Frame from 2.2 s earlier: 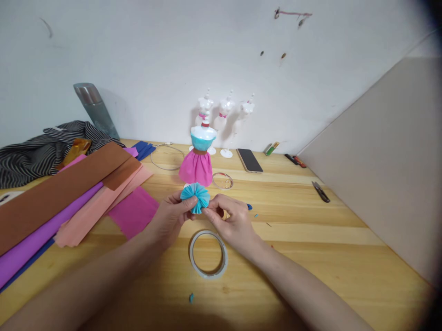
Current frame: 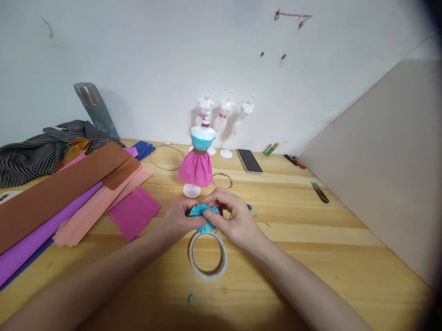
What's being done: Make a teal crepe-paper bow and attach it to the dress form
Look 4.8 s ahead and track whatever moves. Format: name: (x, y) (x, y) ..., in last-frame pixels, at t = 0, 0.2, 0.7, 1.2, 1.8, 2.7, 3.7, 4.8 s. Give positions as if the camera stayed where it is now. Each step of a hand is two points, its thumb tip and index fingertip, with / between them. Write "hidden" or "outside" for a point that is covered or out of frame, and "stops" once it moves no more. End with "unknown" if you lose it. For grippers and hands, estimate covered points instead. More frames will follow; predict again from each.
teal pleated crepe-paper bow: (204, 217) (205, 222) (206, 218) (207, 217) (206, 212) (203, 210) stops
left hand: (212, 219)/(203, 224) (214, 223)/(206, 226) (210, 218)/(210, 216) (210, 219)/(209, 217) (209, 216)/(211, 212) (207, 209)/(209, 208) (207, 206)/(207, 204) (207, 211)/(203, 207)
right hand: (204, 211)/(202, 213) (202, 211)/(200, 213) (204, 218)/(203, 212) (205, 218)/(209, 213) (204, 213)/(208, 206) (212, 216)/(198, 193) (206, 213)/(197, 189) (203, 211)/(201, 207)

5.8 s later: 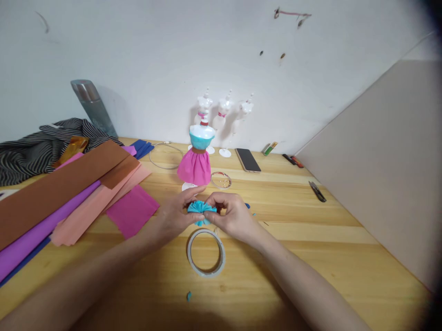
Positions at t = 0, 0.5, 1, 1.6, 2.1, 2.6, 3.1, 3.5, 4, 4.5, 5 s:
teal pleated crepe-paper bow: (202, 211) (202, 209) (203, 204) (206, 214) (204, 211) (204, 209) (201, 204) (199, 201) (198, 200) stops
blue thread snips: (247, 206) hidden hidden hidden hidden hidden (230, 201) (231, 190) (222, 188) (216, 193) (216, 196)
left hand: (204, 216)/(205, 187) (205, 220)/(205, 183) (208, 213)/(207, 206) (206, 219)/(206, 217) (206, 218)/(206, 213) (207, 215)/(208, 210) (203, 208)/(204, 205) (202, 205)/(202, 199) (200, 203)/(202, 199) (198, 200)/(199, 198) (198, 201)/(197, 199)
right hand: (207, 213)/(209, 215) (206, 210)/(208, 211) (202, 209)/(210, 206) (207, 201)/(212, 203) (211, 213)/(222, 216) (223, 203)/(225, 207) (243, 208)/(234, 203) (239, 199)/(236, 196) (226, 192)/(221, 201) (218, 194)/(217, 206) (218, 196)/(221, 209)

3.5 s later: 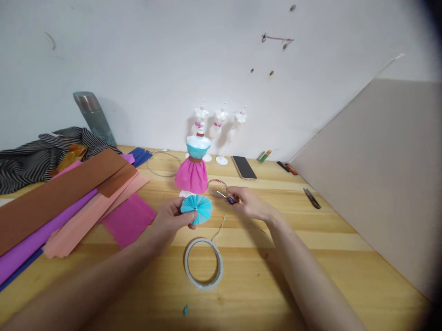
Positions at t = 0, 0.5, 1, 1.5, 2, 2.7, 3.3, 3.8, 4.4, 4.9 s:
blue thread snips: (228, 198) (218, 196) (212, 201) (213, 204) (212, 202) (211, 201) (211, 200) (212, 200) (214, 201) (217, 200)
right hand: (236, 207)/(233, 204) (222, 201)/(217, 210) (215, 202)/(214, 214) (214, 204)/(218, 217) (214, 204)/(218, 217) (213, 205)/(210, 214) (214, 204)/(212, 216) (213, 204)/(214, 216) (214, 205)/(220, 217) (216, 203)/(224, 216)

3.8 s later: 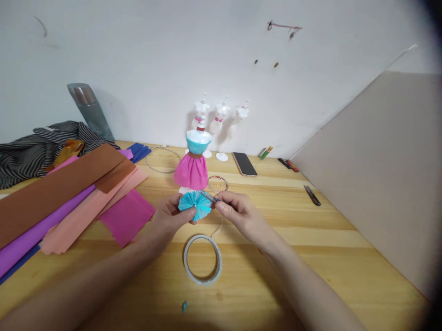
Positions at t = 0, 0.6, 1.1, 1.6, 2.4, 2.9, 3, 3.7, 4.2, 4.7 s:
teal pleated crepe-paper bow: (195, 205) (194, 204) (195, 203) (191, 199) (190, 199) (196, 205) (197, 207) (208, 200) (208, 199) (206, 193)
blue thread snips: (213, 198) (214, 198) (216, 198) (232, 199) (226, 215) stops
left hand: (196, 209)/(197, 206) (198, 207)/(197, 204) (198, 207)/(196, 202) (195, 203)/(192, 201) (195, 203)/(191, 203) (200, 209)/(200, 206) (201, 212)/(200, 209) (195, 203)/(191, 209) (173, 180)/(174, 203) (165, 173)/(175, 184)
right hand: (213, 202)/(214, 214) (214, 202)/(220, 215) (216, 200)/(224, 214) (229, 201)/(236, 210) (226, 201)/(227, 206) (201, 211)/(207, 214) (200, 212)/(210, 217) (210, 202)/(219, 209) (221, 201)/(213, 202) (216, 195)/(215, 198)

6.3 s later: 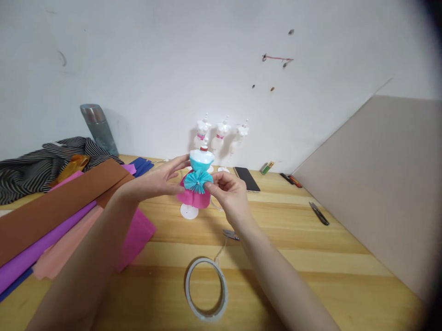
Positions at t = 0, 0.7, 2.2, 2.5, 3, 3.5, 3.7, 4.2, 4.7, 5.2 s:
left hand: (190, 189)/(200, 157) (195, 184)/(204, 170) (195, 185)/(202, 176) (196, 182)/(201, 176) (198, 182)/(202, 177) (198, 182)/(206, 177) (198, 181)/(205, 177) stops
right hand: (205, 184)/(208, 183) (204, 181)/(208, 181) (207, 180)/(207, 180) (205, 181)/(206, 180) (205, 182)/(208, 181) (205, 180)/(208, 175) (205, 179)/(207, 174) (205, 179)/(205, 176) (204, 181)/(206, 178) (204, 180)/(207, 180)

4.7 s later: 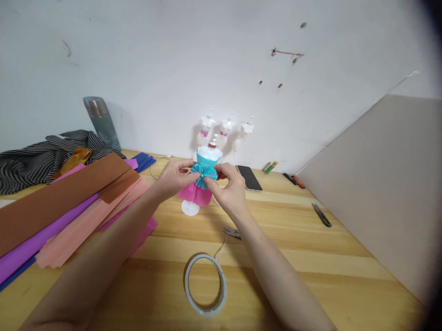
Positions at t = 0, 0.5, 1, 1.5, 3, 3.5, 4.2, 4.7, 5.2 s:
teal pleated crepe-paper bow: (204, 175) (204, 174) (203, 173) (202, 174) (201, 175) (200, 175) (200, 175) (200, 175) (182, 150)
miniature dress form with teal top and pink skirt: (202, 176) (202, 176) (202, 175) (201, 176) (199, 176) (199, 177) (199, 177) (198, 177) (182, 152)
left hand: (201, 175)/(205, 175) (201, 175)/(205, 176) (200, 174)/(205, 173) (199, 174)/(203, 175) (200, 175)/(207, 156) (195, 180)/(203, 163) unknown
right hand: (207, 178)/(209, 174) (207, 176)/(210, 176) (206, 176)/(208, 174) (207, 175)/(209, 174) (209, 174)/(205, 174) (219, 174)/(209, 169) (207, 204)/(196, 192) (224, 203)/(226, 209) (226, 203)/(226, 207)

